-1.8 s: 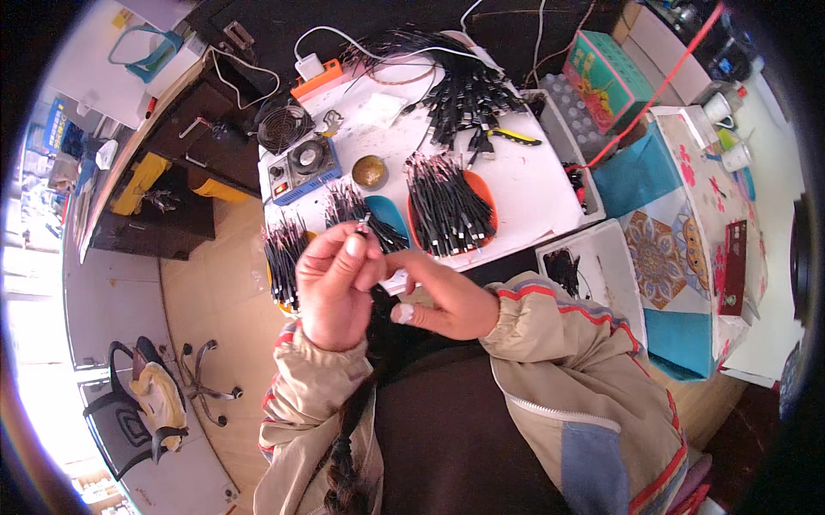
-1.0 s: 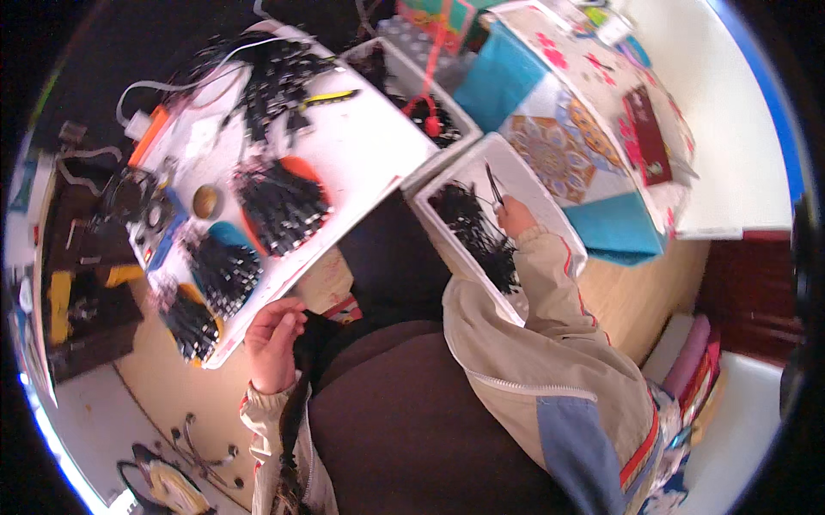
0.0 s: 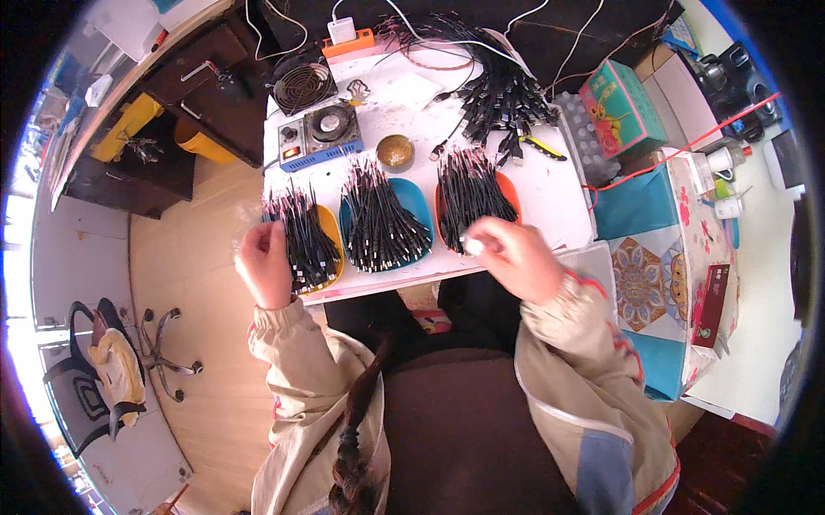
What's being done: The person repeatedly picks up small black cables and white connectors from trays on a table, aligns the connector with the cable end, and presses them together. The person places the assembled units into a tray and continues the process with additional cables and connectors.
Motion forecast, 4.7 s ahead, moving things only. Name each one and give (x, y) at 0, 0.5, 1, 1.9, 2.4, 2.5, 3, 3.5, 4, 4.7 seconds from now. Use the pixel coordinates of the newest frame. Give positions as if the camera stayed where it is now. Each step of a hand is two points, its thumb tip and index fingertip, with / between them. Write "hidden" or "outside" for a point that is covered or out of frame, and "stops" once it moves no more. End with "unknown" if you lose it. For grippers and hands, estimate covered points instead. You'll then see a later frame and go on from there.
short black cable: (273, 229) (382, 291) (328, 302) (438, 344) (431, 346) (432, 346) (429, 348) (436, 357) (447, 344) (423, 316)
short black cable: hidden hidden (420, 269) (448, 346) (437, 344) (436, 345) (434, 346) (439, 355) hidden hidden
left hand: (276, 222)/(277, 226) (382, 295)/(384, 296) (327, 306)/(334, 300) (432, 343)/(440, 344) (420, 345)/(429, 350) (420, 343)/(429, 347) (416, 350)/(427, 354) (425, 356)/(436, 361) (443, 348)/(453, 338) (419, 306)/(427, 299)
right hand: (474, 249)/(476, 244) (400, 208)/(413, 206) (402, 242)/(411, 240) (454, 333)/(453, 324) (447, 338)/(444, 329) (448, 342)/(444, 330) (453, 336)/(445, 324) (449, 353)/(442, 336) (455, 334)/(440, 328) (498, 185)/(505, 183)

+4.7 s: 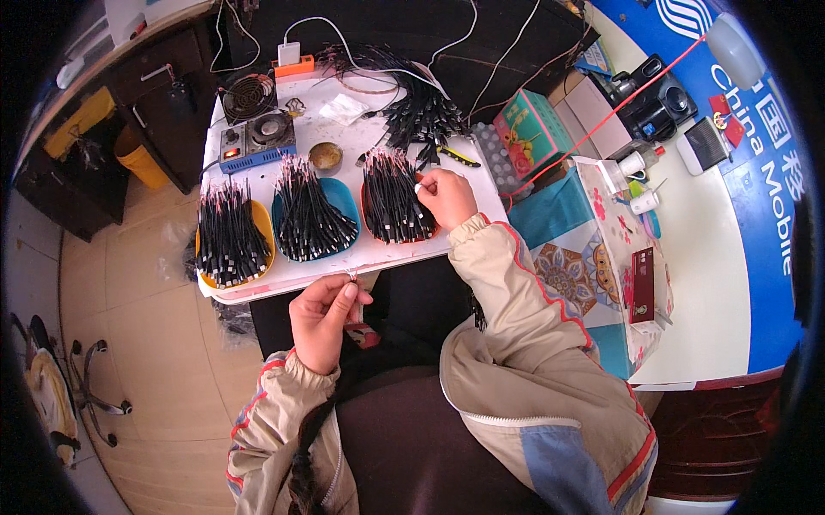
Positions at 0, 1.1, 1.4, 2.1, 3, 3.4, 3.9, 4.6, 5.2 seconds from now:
short black cable: (356, 299) (373, 275) (379, 281) (386, 291) (370, 284) (361, 280) (400, 216) (380, 316) (393, 286)
short black cable: (420, 193) (377, 277) (383, 277) (389, 285) hidden hidden hidden hidden hidden
black USB cable: hidden hidden hidden hidden (437, 128) (443, 144) (431, 179) (397, 278) (398, 281)
left hand: (351, 287)/(358, 282) (368, 264)/(377, 253) (372, 274)/(384, 266) (379, 289)/(392, 291) (367, 280)/(377, 283) (358, 271)/(372, 273) (395, 160)/(415, 165) (374, 313)/(387, 313) (390, 287)/(402, 276)
right hand: (418, 189)/(425, 188) (386, 279)/(387, 277) (410, 269)/(402, 257) (402, 272)/(389, 269) (434, 125)/(446, 128) (441, 143)/(450, 147) (414, 334)/(419, 324) (404, 250)/(398, 244) (410, 277)/(404, 270)

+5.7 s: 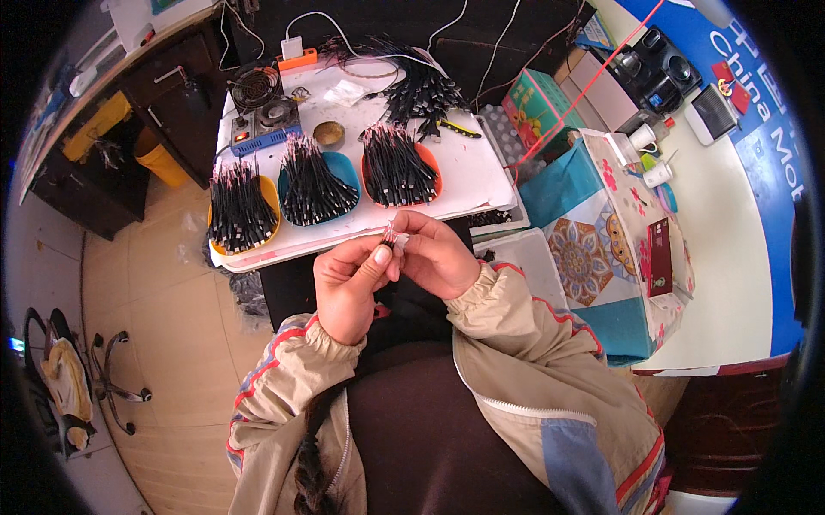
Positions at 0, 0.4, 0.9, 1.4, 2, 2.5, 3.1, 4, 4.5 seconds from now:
short black cable: (388, 245) (390, 248) (399, 263) (397, 256) (394, 261) (390, 272) (401, 278) (398, 273) (391, 272)
left hand: (384, 248)/(395, 243) (387, 251)/(398, 245) (395, 264)/(407, 267) (395, 258)/(406, 263) (394, 263)/(403, 268) (385, 275)/(394, 281) (397, 286)/(402, 284) (398, 285)/(398, 279) (390, 280)/(389, 275)
right hand: (402, 243)/(396, 235) (405, 241)/(399, 232) (406, 247)/(397, 245) (404, 245)/(393, 236) (394, 250)/(408, 256) (427, 247)/(423, 239) (413, 271)/(417, 259) (414, 271)/(412, 264) (407, 270)/(410, 263)

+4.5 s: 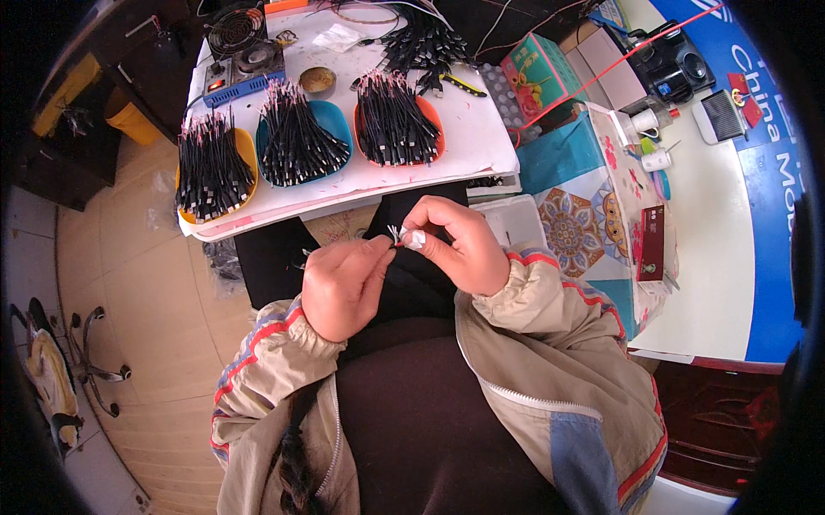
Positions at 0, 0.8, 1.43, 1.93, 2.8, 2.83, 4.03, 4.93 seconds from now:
short black cable: (391, 245) (373, 258) (394, 258) (396, 261) (388, 234) (388, 228) (293, 85) (287, 62)
left hand: (390, 255)/(389, 248) (366, 258)/(371, 253) (382, 256)/(385, 253) (386, 259)/(391, 259) (384, 239)/(391, 228) (380, 236)/(388, 224) (296, 89)/(291, 89) (290, 64)/(291, 58)
right hand: (409, 243)/(412, 234) (446, 232)/(448, 216) (406, 251)/(398, 255) (416, 258)/(416, 256) (408, 234)/(406, 222) (411, 225)/(407, 214) (457, 152)/(455, 160) (375, 93)/(358, 45)

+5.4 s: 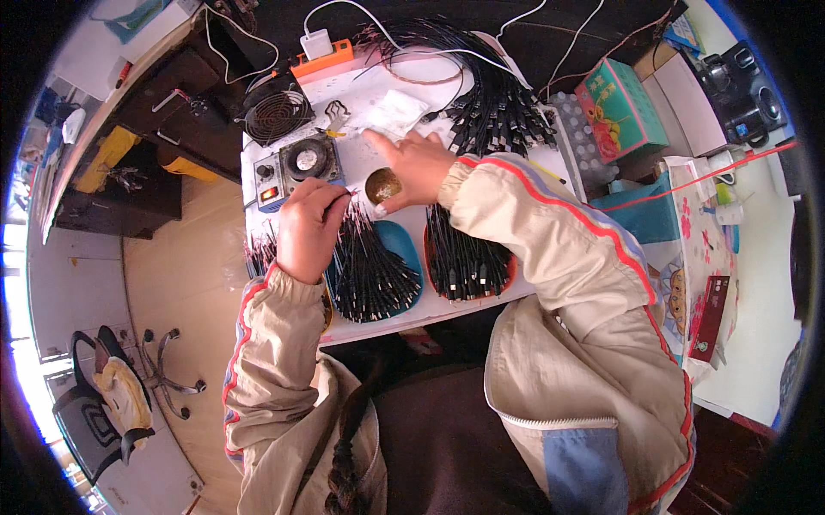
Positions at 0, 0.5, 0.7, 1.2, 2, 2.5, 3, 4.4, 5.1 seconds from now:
short black cable: (343, 196) (372, 186) (376, 181) (377, 179) (352, 185) (286, 174) (285, 171) (486, 363) (581, 303)
left hand: (344, 199)/(342, 192) (371, 191)/(371, 185) (374, 187)/(373, 182) (379, 186)/(376, 183) (352, 190)/(346, 190) (290, 178)/(284, 175) (287, 175)/(285, 171) (498, 393)/(503, 360) (409, 351)/(415, 340)
right hand: (396, 212)/(370, 135) (404, 208)/(379, 139) (409, 196)/(395, 128) (470, 187)/(476, 142) (516, 227)/(518, 206) (553, 218)/(552, 205) (559, 220)/(558, 209) (481, 400)/(467, 368) (574, 316)/(578, 316)

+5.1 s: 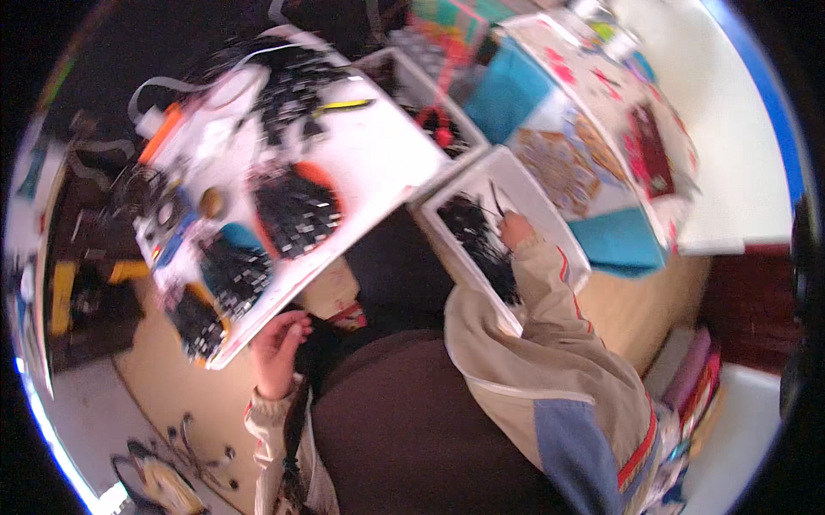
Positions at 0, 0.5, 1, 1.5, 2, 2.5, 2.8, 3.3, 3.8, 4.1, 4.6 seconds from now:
short black cable: hidden hidden (183, 288) (159, 308) (210, 330) (219, 327) (220, 339) (250, 358) (269, 362) (267, 355) (275, 350)
short black cable: hidden hidden hidden hidden (253, 250) (260, 225) (243, 329) (252, 356) (271, 359) (269, 354) (276, 347)
left hand: (298, 325)/(302, 313) (189, 306)/(185, 305) (190, 280)/(183, 286) (139, 303)/(141, 298) (178, 309)/(185, 302) (202, 316)/(208, 311) (202, 330)/(207, 324) (238, 358)/(248, 351) (258, 364)/(266, 361) (256, 351)/(265, 348) (268, 351)/(280, 350)
right hand: (497, 222)/(504, 220) (472, 192)/(476, 202) (250, 248)/(259, 239) (251, 246)/(262, 237) (251, 251)/(269, 249) (256, 221)/(262, 211) (253, 329)/(252, 318) (264, 350)/(253, 334) (270, 343)/(269, 343) (281, 361)/(284, 352) (275, 344)/(269, 330)

